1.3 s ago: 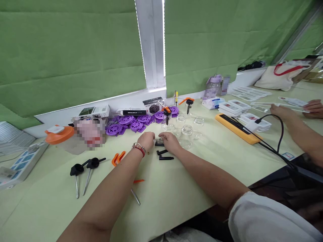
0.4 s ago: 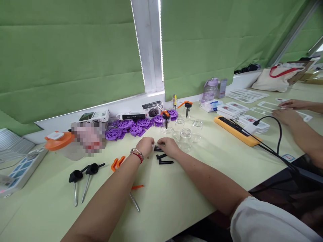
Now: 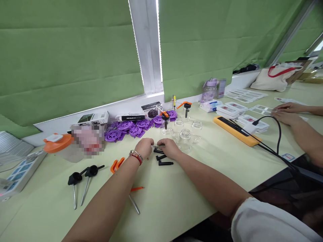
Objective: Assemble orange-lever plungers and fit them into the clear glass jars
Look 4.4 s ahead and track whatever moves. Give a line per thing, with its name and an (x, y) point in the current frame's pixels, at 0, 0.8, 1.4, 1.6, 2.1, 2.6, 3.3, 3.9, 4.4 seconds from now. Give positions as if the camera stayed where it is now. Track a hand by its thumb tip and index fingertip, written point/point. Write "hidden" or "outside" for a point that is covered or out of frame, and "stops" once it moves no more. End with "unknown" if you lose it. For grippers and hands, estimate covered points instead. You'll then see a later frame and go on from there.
orange lever: (136, 189) (136, 189) (136, 189) (136, 189) (136, 189) (136, 189) (136, 189) (136, 189) (131, 195)
left hand: (149, 147)/(154, 146) (150, 143)/(154, 140) (154, 142)/(157, 140) (155, 144)/(158, 142) (155, 148)/(158, 145) (155, 152)/(158, 148) (155, 153)/(158, 150) (138, 142)/(141, 137) (126, 186)/(122, 189)
right hand: (160, 148)/(157, 145) (163, 144)/(158, 142) (163, 143)/(159, 140) (163, 146)/(158, 143) (165, 146)/(159, 144) (164, 146)/(160, 144) (169, 148)/(165, 146) (168, 146)/(163, 143) (165, 168)/(166, 167)

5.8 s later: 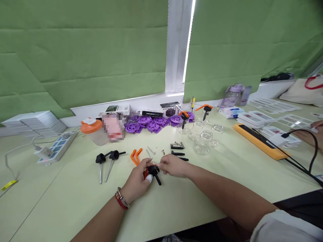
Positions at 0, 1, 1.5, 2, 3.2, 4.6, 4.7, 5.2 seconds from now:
black dispenser cap with metal spout: (153, 171) (147, 163) (161, 147) (154, 157) (85, 162) (80, 165) stops
orange lever: (146, 173) (139, 175) (129, 165) (130, 155) stops
black dispenser cap with metal spout: (185, 116) (185, 116) (185, 116) (185, 116) (180, 108) (142, 168) stops
orange lever: (185, 114) (185, 114) (185, 114) (185, 114) hidden (152, 168) (151, 166) (151, 165)
clear glass jar: (183, 129) (183, 129) (183, 129) (183, 129) (180, 121) (143, 201) (143, 198) (145, 197)
black pump tube: (183, 124) (183, 124) (183, 124) (183, 124) hidden (142, 195) (143, 193) (145, 192)
left hand: (151, 175)/(153, 161) (145, 169)/(148, 161) (129, 160)/(131, 157) (144, 166)/(150, 155) (92, 161)/(84, 161) (143, 163)/(151, 163) (141, 162)/(149, 162) (142, 160)/(148, 162)
right hand: (156, 166)/(161, 172) (145, 161)/(146, 159) (160, 144)/(162, 146) (150, 158)/(151, 157) (177, 111)/(179, 104) (163, 150)/(167, 160) (163, 149)/(169, 160) (163, 149)/(165, 156)

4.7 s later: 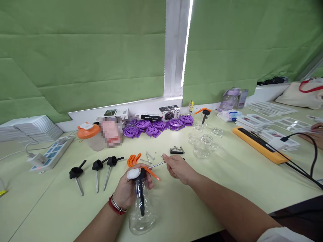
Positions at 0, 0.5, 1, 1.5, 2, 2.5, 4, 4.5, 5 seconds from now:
black dispenser cap with metal spout: (140, 174) (138, 176) (135, 175) (136, 173) (134, 172) (134, 172) (139, 177) (136, 176) (134, 173)
orange lever: (150, 172) (150, 172) (149, 171) (149, 171) (146, 167) (146, 168) (145, 160) (142, 158) (137, 157)
clear glass jar: (142, 209) (143, 208) (142, 206) (141, 205) (141, 202) (142, 202) (162, 183) (164, 180) (231, 162)
black pump tube: (142, 202) (143, 201) (142, 200) (141, 200) (141, 197) (142, 197) (159, 181) (155, 175) (152, 171)
left hand: (140, 169)/(148, 169) (140, 168)/(147, 169) (138, 166)/(144, 167) (137, 166)/(144, 167) (136, 165)/(143, 166) (136, 166)/(143, 165) (142, 164)/(144, 174) (138, 161)/(138, 171) (134, 159)/(132, 170)
right hand: (163, 155)/(169, 166) (163, 155)/(164, 162) (159, 160)/(160, 160) (161, 160)/(161, 156) (166, 158)/(164, 162) (166, 161)/(165, 165) (166, 204)/(158, 183) (168, 197)/(160, 198) (227, 170)/(235, 159)

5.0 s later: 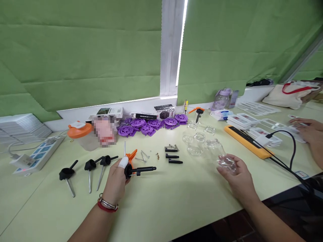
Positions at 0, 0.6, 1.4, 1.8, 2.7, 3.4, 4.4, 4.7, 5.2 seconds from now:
black dispenser cap with metal spout: (128, 171) (131, 172) (148, 183) (146, 177) (146, 171) (144, 170) (144, 171) (143, 170) (140, 174)
orange lever: (132, 156) (136, 156) (144, 184) (151, 194) (152, 186) (152, 185) (151, 186) stops
clear glass jar: (222, 158) (208, 150) stops
black pump tube: (147, 169) (150, 171) (165, 178) (163, 174) (158, 168) (158, 168) (159, 168) (159, 168) (172, 167)
left hand: (129, 158)/(127, 169) (133, 159)/(132, 170) (135, 190)/(133, 175) (149, 181)/(146, 171) (150, 174)/(149, 172) (149, 174)/(148, 170) (149, 174)/(148, 171) (148, 173)/(147, 171) (142, 177)/(138, 163)
right hand: (218, 166)/(226, 155) (204, 158)/(211, 148) (169, 178)/(158, 174) (161, 177)/(157, 171) (157, 171)/(156, 167) (156, 170)/(156, 167) (157, 171)/(156, 167) (157, 170)/(157, 165) (170, 169)/(170, 170)

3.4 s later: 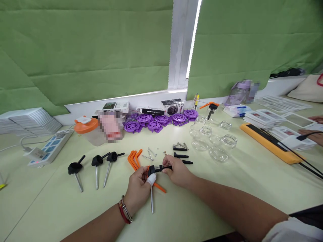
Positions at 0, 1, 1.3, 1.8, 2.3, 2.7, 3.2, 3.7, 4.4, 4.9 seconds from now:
black dispenser cap with metal spout: (151, 170) (151, 170) (150, 170) (147, 174) stops
black pump tube: (166, 167) (166, 168) (166, 168) (181, 168) (187, 168) (191, 170) (184, 171) (187, 169) stops
small metal spring: hidden hidden hidden hidden hidden (177, 168) (172, 165) (177, 146) stops
left hand: (156, 174)/(155, 169) (156, 174)/(155, 171) (156, 174)/(154, 171) (149, 177)/(144, 162) (176, 176)/(178, 173) (169, 171)/(173, 174) (164, 169)/(170, 170) (170, 145)/(174, 145) (174, 144)/(177, 143) (169, 139)/(171, 137)
right hand: (164, 170)/(163, 167) (164, 171)/(164, 167) (165, 169)/(165, 165) (179, 170)/(178, 171) (183, 169)/(182, 171) (187, 172)/(185, 170) (181, 166)/(181, 162) (184, 143)/(178, 141) unknown

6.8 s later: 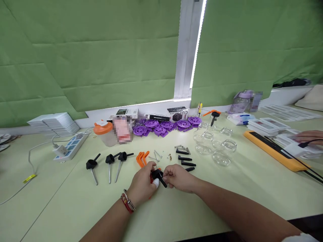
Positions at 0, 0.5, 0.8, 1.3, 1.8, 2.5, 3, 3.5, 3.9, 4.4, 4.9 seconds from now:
black dispenser cap with metal spout: (157, 175) (159, 179) (152, 185) (144, 164) (154, 153) (166, 155) (140, 156) (104, 159) stops
orange lever: (152, 179) (151, 180) (146, 179) (138, 167) (139, 166) (139, 163) (143, 161) stops
thin metal pin: hidden (159, 162) (160, 161) (152, 158) (154, 157) (157, 156) stops
left hand: (156, 180)/(157, 166) (155, 185)/(162, 177) (148, 183)/(155, 180) (142, 168)/(146, 162) (140, 164)/(141, 159) (133, 160)/(133, 157) (132, 168)/(136, 162) (103, 167)/(103, 168) (107, 167)/(105, 170) (167, 213)/(173, 179) (171, 230)/(185, 195)
right hand: (165, 179)/(165, 179) (158, 166)/(159, 163) (159, 153)/(159, 152) (155, 160)/(156, 163) (157, 157)/(157, 152) (169, 159)/(169, 154) (166, 165)/(163, 159) (166, 167)/(164, 163) (165, 170)/(163, 166) (165, 225)/(149, 190) (172, 233)/(150, 198)

